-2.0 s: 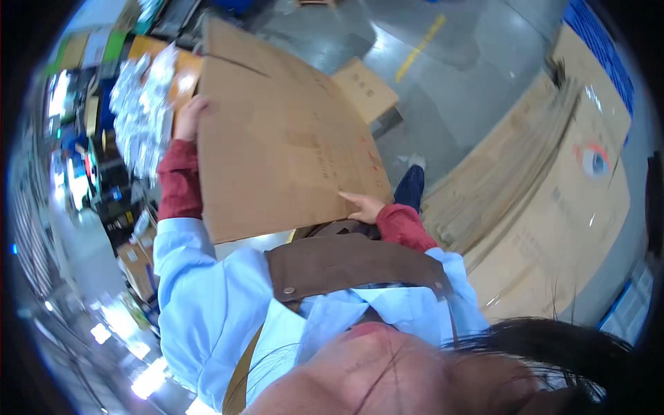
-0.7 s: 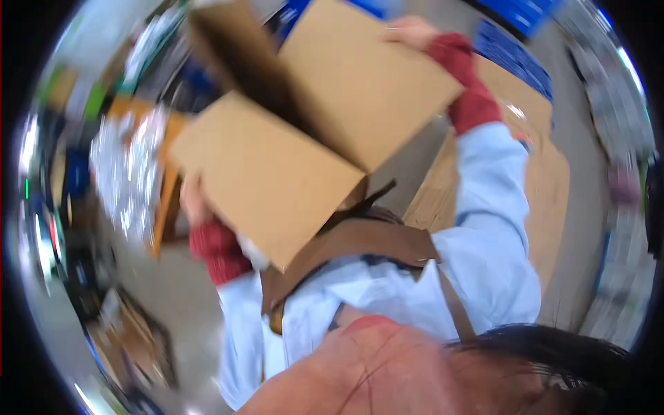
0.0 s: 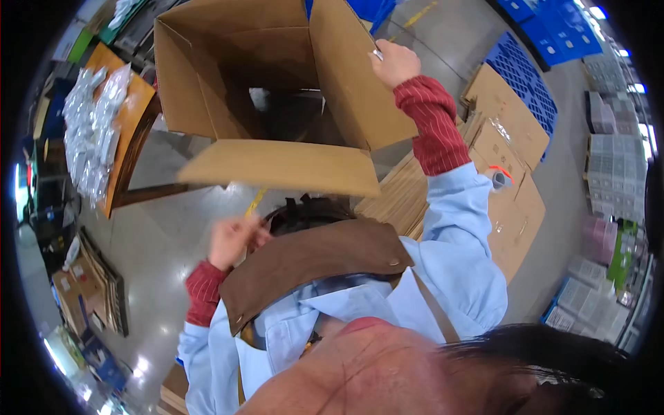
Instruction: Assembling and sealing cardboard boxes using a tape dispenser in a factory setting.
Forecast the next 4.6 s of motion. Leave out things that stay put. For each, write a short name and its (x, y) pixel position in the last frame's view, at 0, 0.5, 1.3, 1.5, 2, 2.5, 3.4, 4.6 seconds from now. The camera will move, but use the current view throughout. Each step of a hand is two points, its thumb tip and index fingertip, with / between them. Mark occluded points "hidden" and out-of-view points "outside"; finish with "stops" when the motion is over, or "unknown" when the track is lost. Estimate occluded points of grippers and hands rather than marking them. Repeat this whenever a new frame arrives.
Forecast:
brown cardboard box: (280, 93) (294, 115) (309, 125) (315, 113) (296, 73) (297, 34) (305, 64) (296, 71)
orange tape dispenser: (500, 178) (500, 178) (500, 178) (500, 178) (500, 178) (500, 178) (500, 178) (388, 65)
left hand: (240, 210)/(246, 212) (180, 122)/(169, 119) (284, 170)/(282, 150) (299, 156)/(300, 128) (296, 150)/(304, 126) (282, 86)/(299, 83) (278, 88)/(283, 63) (262, 87)/(271, 70)
right hand: (369, 54)/(376, 51) (402, 90)/(408, 85) (330, 135)/(337, 117) (345, 129)/(346, 107) (318, 69)/(329, 78) outside (319, 65)/(322, 63) (400, 89)/(401, 79)

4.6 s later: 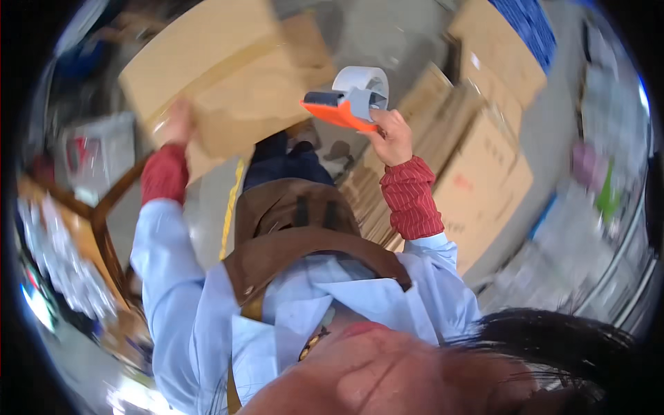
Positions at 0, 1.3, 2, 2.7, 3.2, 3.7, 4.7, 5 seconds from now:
brown cardboard box: (218, 83) (205, 93) (205, 93) (235, 83) (230, 90) (235, 105) (213, 92) (213, 92)
orange tape dispenser: (349, 102) (179, 125) (178, 125) (179, 124) (197, 98) (360, 32) (267, 72) (253, 110)
left hand: (186, 128)/(185, 102) (168, 149)/(177, 137) (149, 156)/(155, 155) (178, 149)/(180, 153) (157, 123)/(158, 139) (153, 133)/(154, 149) (230, 85)/(253, 76) (232, 123)/(240, 120)
right hand: (369, 129)/(371, 115) (215, 104)/(215, 95) (208, 116)/(212, 102) (202, 119)/(214, 99) (224, 101)/(241, 80) (383, 43)/(393, 30) (324, 84)/(329, 57) (292, 111)/(293, 89)

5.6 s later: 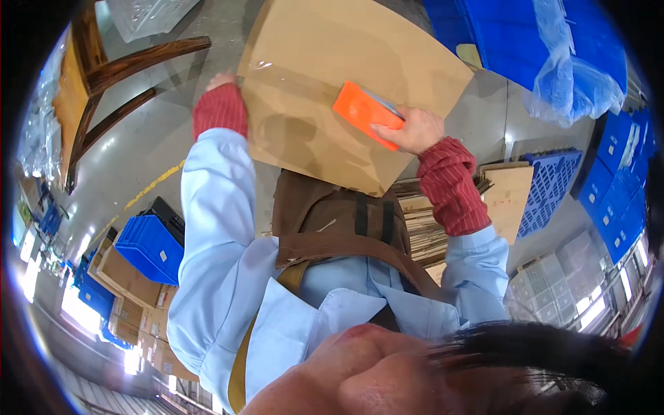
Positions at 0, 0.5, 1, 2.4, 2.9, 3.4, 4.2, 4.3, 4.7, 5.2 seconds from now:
brown cardboard box: (342, 88) (328, 101) (336, 104) (209, 279) (157, 239) (156, 241) (177, 267) (180, 271) hidden hidden
orange tape dispenser: (369, 114) (460, 170) (422, 139) hidden (159, 174) (153, 135) (166, 324) (193, 325) (348, 298) (386, 279)
left hand: (236, 77)/(225, 78) (236, 50)/(227, 59) (246, 44)/(233, 54) (257, 357)/(250, 349) (270, 262)/(272, 257) (171, 250)/(168, 258) (187, 234)/(190, 239) (195, 241)/(198, 246) (359, 184)/(366, 184) (467, 159)/(471, 158)
right hand: (373, 129)/(388, 117) (461, 190)/(470, 177) (417, 147)/(436, 150) (297, 176)/(303, 150) (170, 176)/(176, 153) (161, 129)/(171, 110) (162, 323)/(160, 313) (187, 327)/(187, 318) (343, 300)/(336, 299) (386, 279)/(376, 282)

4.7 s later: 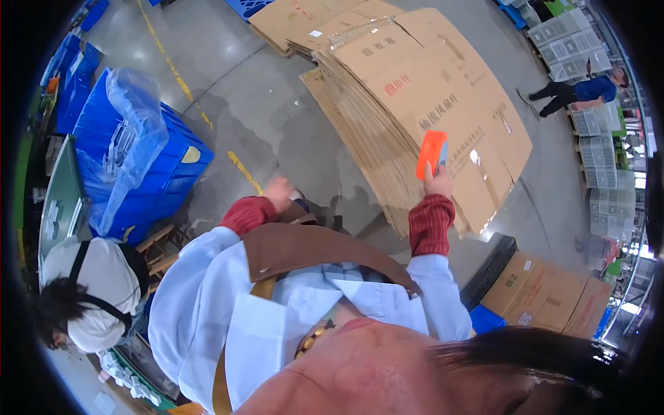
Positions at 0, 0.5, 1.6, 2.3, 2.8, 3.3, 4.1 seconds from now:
orange tape dispenser: (433, 155) (420, 104) (408, 86) (408, 86) (408, 86) hidden hidden
brown cardboard box with white label: (340, 23) (340, 23) (328, 37) (299, 18) (290, 38) (290, 46) (293, 45)
white paper label: (315, 33) (315, 33) (316, 30) (271, 30) (268, 48) (273, 61) (274, 62)
left hand: (288, 199)/(288, 193) (244, 116)/(243, 112) (316, 47)/(316, 52) (257, 67)/(257, 71) (260, 62)/(262, 64) (262, 68)/(265, 72) (263, 69)/(266, 72)
right hand: (427, 165)/(436, 171) (412, 108)/(423, 116) (280, 52)/(280, 56) (284, 33)/(284, 34) (271, 49)/(274, 48) (276, 64)/(278, 62) (277, 63)/(279, 62)

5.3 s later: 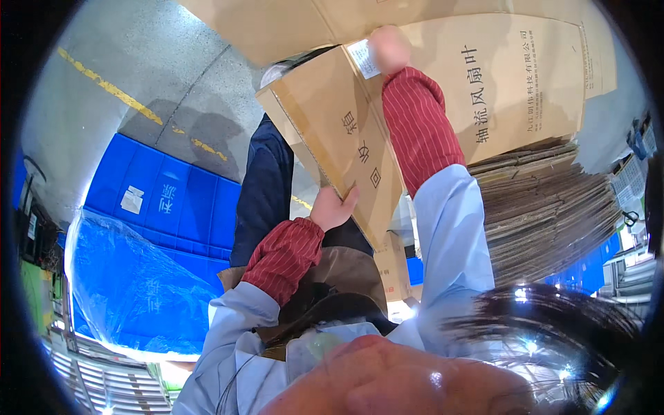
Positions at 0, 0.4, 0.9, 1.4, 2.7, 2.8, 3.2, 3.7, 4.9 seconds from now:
brown cardboard box with white label: (441, 104) (439, 101) (433, 98) (436, 99) (427, 95) (429, 95) (427, 100) (421, 103) outside
white paper label: (363, 58) (361, 52) (361, 47) (360, 50) (361, 49) (358, 47) (352, 47) (415, 151) hidden
left hand: (352, 190)/(353, 182) (351, 185)/(352, 179) (348, 182)/(351, 177) (349, 180)/(350, 179) (343, 172)/(343, 168) (343, 173)/(343, 167) (337, 171)/(336, 165) (333, 168)/(334, 161) unknown
right hand: (370, 46)/(371, 44) (370, 49)/(374, 38) (354, 65)/(357, 64) (362, 37)/(365, 30) (368, 82)/(372, 77) (367, 67)/(370, 61) (360, 38)/(360, 38) (422, 133)/(416, 140) unknown

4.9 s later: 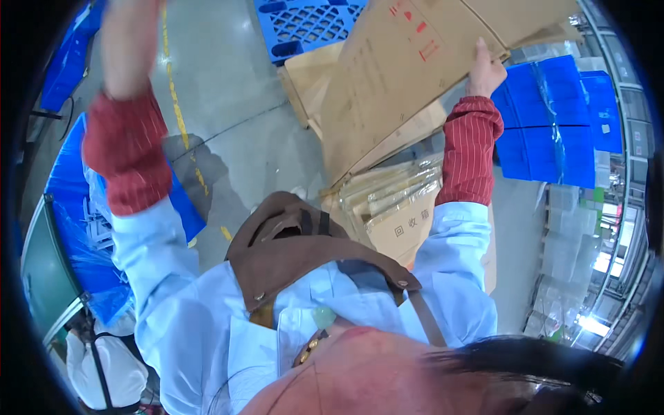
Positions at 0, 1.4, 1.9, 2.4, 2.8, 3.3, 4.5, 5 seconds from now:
brown cardboard box with white label: (415, 67) (240, 114) (219, 144) (200, 143) (191, 152) (202, 163) (217, 258) (258, 345)
left hand: outside (111, 176)/(117, 169) (207, 132)/(202, 132) (226, 170)/(205, 159) (219, 194)/(201, 183) (208, 193)/(196, 185) (241, 331)/(235, 324) (284, 387)/(275, 381)
right hand: (480, 42)/(476, 44) (433, 96)/(425, 89) (241, 99)/(241, 103) (199, 161)/(211, 158) (197, 181)/(197, 168) (214, 166)/(217, 158) (257, 95)/(267, 88) (209, 223)/(214, 194)

